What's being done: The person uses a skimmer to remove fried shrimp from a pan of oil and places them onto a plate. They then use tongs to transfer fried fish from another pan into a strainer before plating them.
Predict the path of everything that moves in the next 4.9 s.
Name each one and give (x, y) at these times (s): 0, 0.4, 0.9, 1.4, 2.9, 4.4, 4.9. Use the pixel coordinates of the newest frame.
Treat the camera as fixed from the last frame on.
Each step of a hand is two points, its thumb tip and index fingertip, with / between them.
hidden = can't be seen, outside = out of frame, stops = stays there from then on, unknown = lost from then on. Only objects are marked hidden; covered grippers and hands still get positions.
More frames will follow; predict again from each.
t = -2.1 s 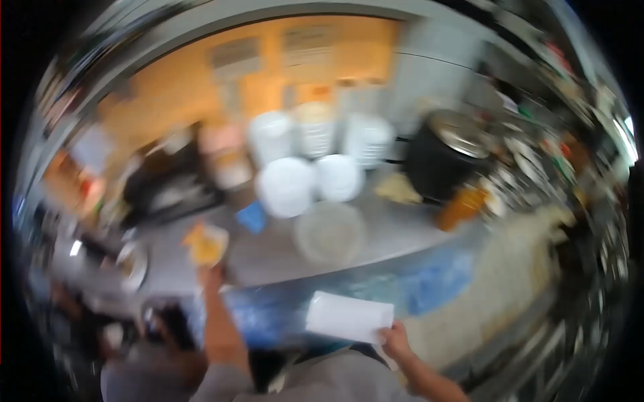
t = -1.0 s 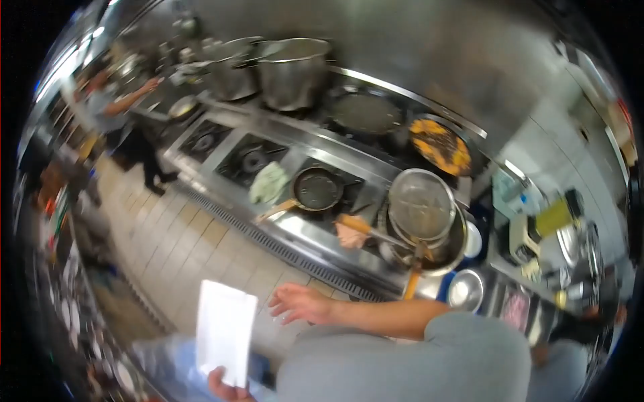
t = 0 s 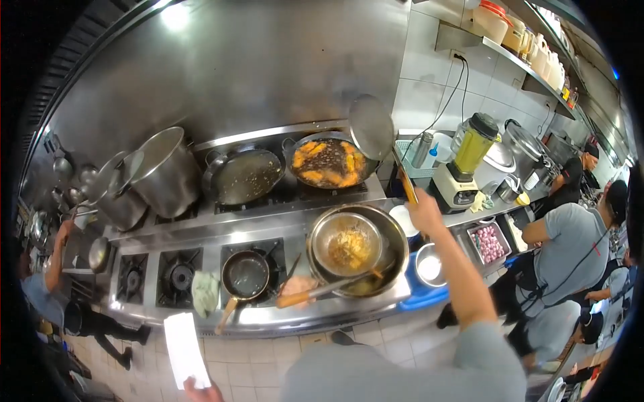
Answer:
white rectangular plate: (186, 351) (217, 363) (215, 368) (219, 354) (221, 361) (218, 366) (221, 375)
mesh skimmer with wooden handle: (371, 128) (356, 133) (341, 133) (314, 129) (343, 143) (335, 143) (324, 145)
batch of fried fish pieces: (328, 164) (328, 164) (328, 164) (328, 164) (325, 162) (319, 164) (311, 167)
left hand: (189, 378)/(184, 365) (226, 391)/(219, 381) (226, 397)/(216, 387) (227, 383)/(220, 373) (229, 389)/(220, 377) (227, 397)/(220, 384) outside/(222, 391)
right hand: (410, 205)/(415, 198) (397, 174)/(401, 170) (385, 174)/(388, 173) (371, 172)/(372, 167) (405, 182)/(406, 177) (367, 191)/(369, 191) (369, 187)/(370, 187)

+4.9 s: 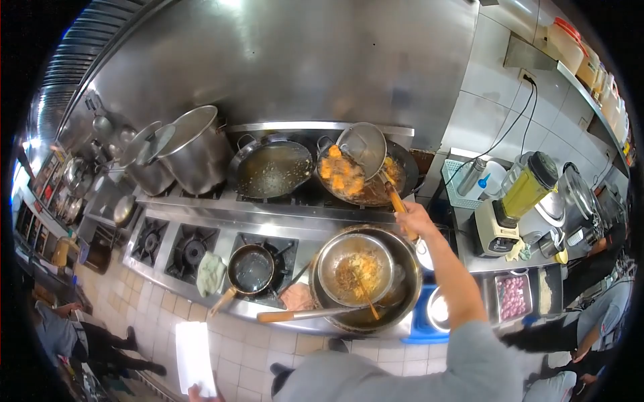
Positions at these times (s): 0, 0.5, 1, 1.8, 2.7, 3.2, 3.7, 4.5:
white rectangular plate: (194, 359) (196, 361) (193, 367) (171, 373) (162, 374) (169, 389) (176, 363) (179, 353)
mesh skimmer with wooden handle: (361, 152) (364, 174) (353, 178) (362, 240) (352, 262) stops
batch of fried fish pieces: (342, 174) (352, 175) (347, 173) (352, 243) (344, 261) stops
left hand: (194, 386)/(190, 372) (195, 387)/(190, 373) (195, 393)/(192, 381) (168, 394)/(170, 382) (160, 395)/(160, 382) outside/(166, 396) (164, 389)/(174, 378) (170, 378)/(171, 358)
right hand: (396, 215)/(397, 214) (395, 225)/(396, 228) (386, 233)/(385, 241) (368, 354)/(366, 355) (297, 400)/(306, 400) outside unknown

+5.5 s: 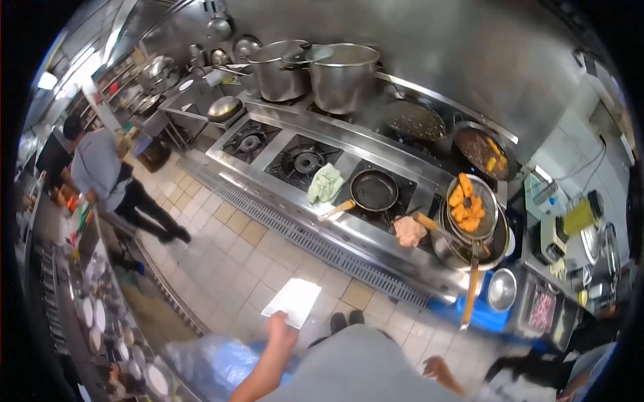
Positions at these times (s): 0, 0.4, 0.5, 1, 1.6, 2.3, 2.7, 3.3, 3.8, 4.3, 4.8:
white rectangular plate: (293, 301) (292, 277) (285, 271) (218, 228) (164, 180) (136, 158) (142, 135) (154, 122) (174, 113) (210, 146) (309, 136)
metal tongs: hidden hidden hidden hidden hidden hidden (191, 99) (192, 102) (178, 146) (197, 249) (314, 302)
left hand: (287, 314)/(287, 300) (284, 292)/(284, 285) (278, 287)/(278, 280) (207, 245)/(210, 239) (153, 188)/(158, 188) (131, 162)/(134, 163) (136, 137)/(138, 139) (144, 127)/(149, 127) (162, 116)/(172, 114) (197, 141)/(213, 142) (286, 134)/(304, 135)
right hand: (425, 360)/(422, 361) (409, 324)/(409, 330) (402, 320)/(401, 327) (379, 296)/(382, 305) (228, 173)/(236, 178) (170, 115)/(173, 115) (190, 99)/(193, 99) (195, 103)/(196, 103) (167, 155)/(175, 154) (184, 250)/(186, 254) (299, 283)/(300, 286)

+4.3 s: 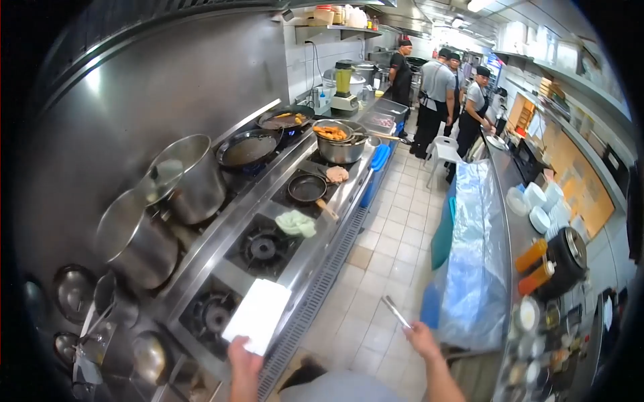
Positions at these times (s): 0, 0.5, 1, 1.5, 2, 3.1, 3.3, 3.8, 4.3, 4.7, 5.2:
white rectangular plate: (258, 316) (282, 188) (316, 179) (346, 198) (353, 209) (327, 145) (327, 141) (330, 129) (325, 143) (326, 146) (330, 135)
metal tongs: (397, 314) (412, 182) (381, 169) (371, 173) (384, 171) (332, 121) (333, 114) (332, 124) (345, 117) (338, 123) (333, 111)
fried fish piece: hidden hidden (329, 132) (329, 132) (329, 132) (328, 134) (329, 124) (329, 142) (321, 169) (323, 173) (324, 159)
left hand: (246, 339)/(247, 318) (279, 201)/(274, 197) (329, 182)/(314, 188) (365, 197)/(351, 206) (374, 209)/(359, 219) (331, 143)/(325, 150) (324, 141)/(321, 145) (318, 138)/(324, 131) (319, 150)/(319, 147) (322, 150)/(321, 151) (319, 142)/(321, 141)
right hand: (404, 330)/(406, 330) (403, 195)/(404, 195) (374, 170)/(374, 170) (369, 170)/(368, 170) (383, 166)/(382, 170) (338, 117)/(338, 119) (340, 109)/(340, 112) (337, 118)/(334, 120) (352, 112)/(354, 114) (345, 119)/(344, 120) (340, 104)/(337, 106)

